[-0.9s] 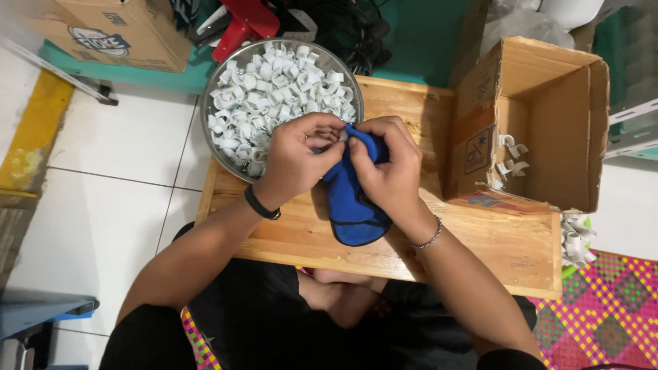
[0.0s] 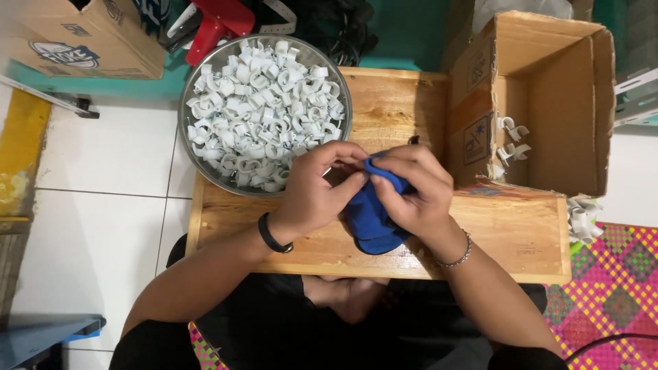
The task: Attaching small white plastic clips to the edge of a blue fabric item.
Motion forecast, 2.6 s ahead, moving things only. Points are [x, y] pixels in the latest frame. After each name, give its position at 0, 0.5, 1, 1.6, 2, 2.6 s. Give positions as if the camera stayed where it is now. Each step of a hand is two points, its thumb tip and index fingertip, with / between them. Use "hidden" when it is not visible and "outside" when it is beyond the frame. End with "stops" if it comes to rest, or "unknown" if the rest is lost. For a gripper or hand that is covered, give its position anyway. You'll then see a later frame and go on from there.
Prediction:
left hand: [368, 173]/[368, 154] [364, 164]/[365, 148] [354, 167]/[351, 149] [362, 172]/[361, 155] [360, 173]/[361, 158] [361, 174]/[363, 162]

